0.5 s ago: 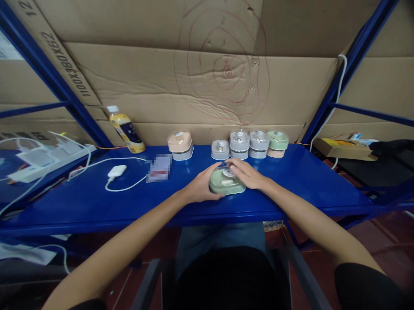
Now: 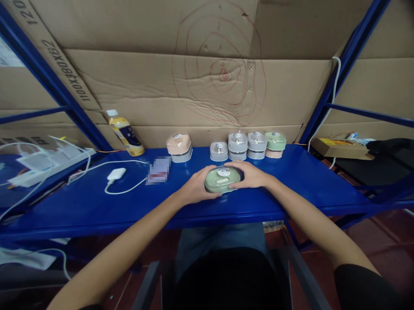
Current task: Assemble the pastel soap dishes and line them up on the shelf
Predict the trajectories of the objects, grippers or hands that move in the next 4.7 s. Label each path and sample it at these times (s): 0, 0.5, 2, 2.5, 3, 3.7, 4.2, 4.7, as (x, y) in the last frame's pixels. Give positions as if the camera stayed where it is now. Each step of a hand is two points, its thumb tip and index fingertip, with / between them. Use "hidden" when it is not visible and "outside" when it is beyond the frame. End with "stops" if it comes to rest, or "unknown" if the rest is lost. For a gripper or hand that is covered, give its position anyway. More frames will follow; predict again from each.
green soap dish: (223, 180) (223, 180) (222, 141) (219, 142) stops
pink soap dish: (179, 143) (179, 143) (179, 143) (182, 142) (210, 150) (222, 177) (212, 164) (214, 167)
clear soap dish lid: (223, 176) (223, 175) (221, 137) stops
clear soap dish lid: (179, 139) (179, 139) (179, 139) (181, 139) (210, 146) (242, 161) (253, 157) (253, 160)
left hand: (221, 195)/(219, 167) (221, 195)/(220, 168) (218, 136)/(209, 136) (190, 147)/(171, 139) (209, 161)/(204, 140) (215, 190)/(224, 171) (208, 170)/(209, 170) (211, 175)/(211, 173)
right hand: (228, 189)/(221, 166) (228, 189)/(221, 166) (245, 148)/(244, 158) (244, 150)/(245, 160) (237, 163)/(237, 150) (238, 171)/(235, 156) (243, 159)/(243, 151) (242, 160)/(242, 156)

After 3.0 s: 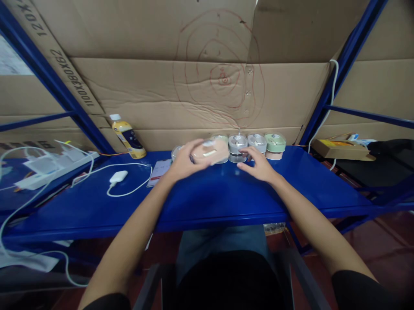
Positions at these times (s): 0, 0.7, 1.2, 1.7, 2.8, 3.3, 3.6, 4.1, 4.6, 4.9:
pink soap dish: (210, 152) (221, 179) (212, 166) (214, 169) (228, 181) (215, 180) (195, 172) (198, 166) (200, 154) (200, 154)
clear soap dish lid: (210, 148) (242, 163) (252, 159) (252, 162) (229, 178) (215, 176) (194, 168) (198, 162) (200, 149) (200, 149)
cream soap dish base: hidden (221, 185) (221, 185) (221, 185) (231, 192) hidden hidden hidden hidden hidden
left hand: (209, 163)/(204, 142) (215, 192)/(224, 173) (208, 172)/(209, 172) (211, 177)/(211, 175) (226, 199)/(222, 161) (214, 197)/(208, 170) (205, 186)/(182, 170) (199, 176)/(194, 164) (194, 158)/(190, 149) (191, 165)/(187, 153)
right hand: (236, 164)/(236, 152) (238, 173)/(235, 158) (243, 160)/(242, 152) (242, 162)/(242, 158) (229, 193)/(221, 169) (233, 175)/(227, 160) (239, 161)/(233, 162) (238, 163)/(234, 170) (237, 164)/(235, 173) (237, 165)/(236, 173)

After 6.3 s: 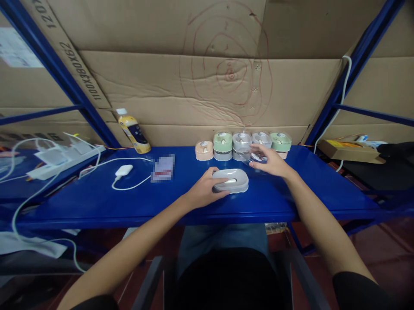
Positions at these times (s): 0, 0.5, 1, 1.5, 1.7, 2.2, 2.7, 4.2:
grey soap dish: (230, 180) (224, 177) (198, 172) (229, 181) (228, 184) stops
clear soap dish lid: (257, 156) (259, 160) (258, 164) (245, 158) (233, 169) (230, 178) (230, 179) (231, 182)
cream soap dish base: (234, 190) (234, 190) (234, 190) (234, 190) (234, 190) (234, 190) (234, 190) (240, 197)
left hand: (228, 192)/(229, 180) (220, 185)/(221, 179) (198, 178)/(197, 174) (226, 192)/(226, 175) (224, 196)/(221, 167) (225, 199)/(221, 161) (227, 198)/(222, 164) (228, 199)/(225, 168)
right hand: (247, 166)/(246, 147) (250, 158)/(246, 151) (249, 157)/(244, 152) (242, 164)/(238, 151) (233, 179)/(228, 160) (228, 192)/(220, 167) (229, 190)/(220, 171) (230, 195)/(219, 175)

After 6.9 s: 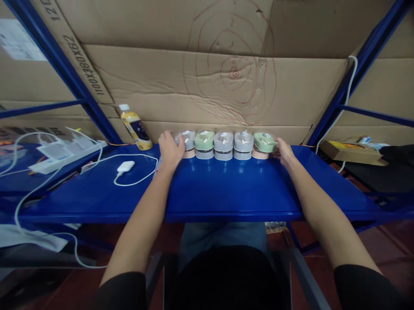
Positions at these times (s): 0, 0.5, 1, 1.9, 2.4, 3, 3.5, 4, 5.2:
green soap dish: (265, 142) (273, 143) (242, 173) (242, 177) (220, 160) (212, 165) (236, 177) stops
clear soap dish lid: (265, 138) (274, 139) (242, 169) (263, 150) (266, 160) (264, 168) (263, 168) (261, 159) (238, 174)
left hand: (180, 136)/(175, 133) (231, 168)/(226, 143) (237, 186)/(239, 155) (238, 190)/(243, 172) (219, 166)/(219, 164) (210, 173)/(210, 160) (234, 188)/(235, 167) (231, 191)/(235, 173) (236, 196)/(230, 157)
right hand: (273, 136)/(271, 142) (291, 127)/(276, 134) unknown

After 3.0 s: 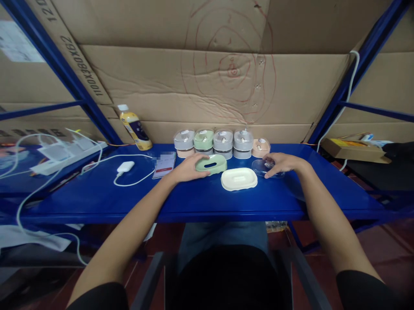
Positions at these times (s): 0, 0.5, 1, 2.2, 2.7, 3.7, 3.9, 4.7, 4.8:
green soap dish: (212, 164) (236, 176) (236, 176) (236, 177) (234, 178) (235, 179) (235, 178) (238, 180) (241, 183)
clear soap dish lid: (264, 167) (263, 167) (261, 158) (238, 173) (236, 174) (237, 175) (237, 175) (239, 176) (243, 178)
cream soap dish base: (239, 179) (239, 179) (239, 179) (239, 179) (245, 190) (246, 191) (247, 191) hidden hidden
left hand: (210, 173)/(210, 159) (234, 187)/(235, 166) (231, 191)/(235, 172) (236, 196)/(230, 156) (235, 197)/(232, 157) stops
right hand: (265, 178)/(262, 164) (253, 179)/(258, 166) (252, 170)/(253, 155) (233, 187)/(228, 164) (233, 189)/(228, 165) (234, 191)/(228, 166) (234, 191)/(230, 165) (240, 193)/(232, 170) (247, 195)/(239, 172)

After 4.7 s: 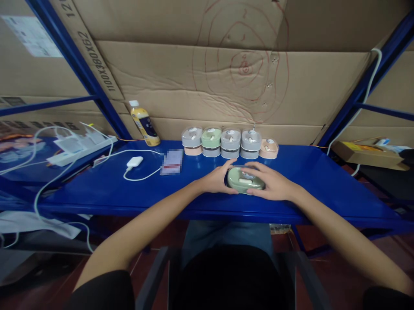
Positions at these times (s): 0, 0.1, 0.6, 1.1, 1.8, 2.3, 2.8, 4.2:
green soap dish: (246, 180) (249, 183) (300, 160) (285, 149) stops
pink soap dish: (269, 149) (269, 149) (269, 149) (269, 149) (273, 163) (237, 179) (238, 174) (241, 178)
clear soap dish lid: (246, 177) (250, 179) (300, 156) (286, 146) stops
clear soap dish lid: (270, 145) (270, 145) (270, 145) (270, 145) (273, 158) (237, 175) (260, 156) (243, 172)
left hand: (239, 196)/(239, 159) (239, 197)/(240, 160) (239, 190)/(241, 165) (239, 190)/(241, 166) (238, 190)/(240, 165) (235, 196)/(239, 158) (233, 179)/(237, 174) (232, 193)/(234, 154)
right hand: (246, 193)/(239, 170) (254, 196)/(245, 173) (295, 162)/(304, 154) (289, 145)/(292, 143) (267, 159)/(276, 153) (240, 191)/(227, 166) (254, 163)/(254, 151) (245, 186)/(233, 165)

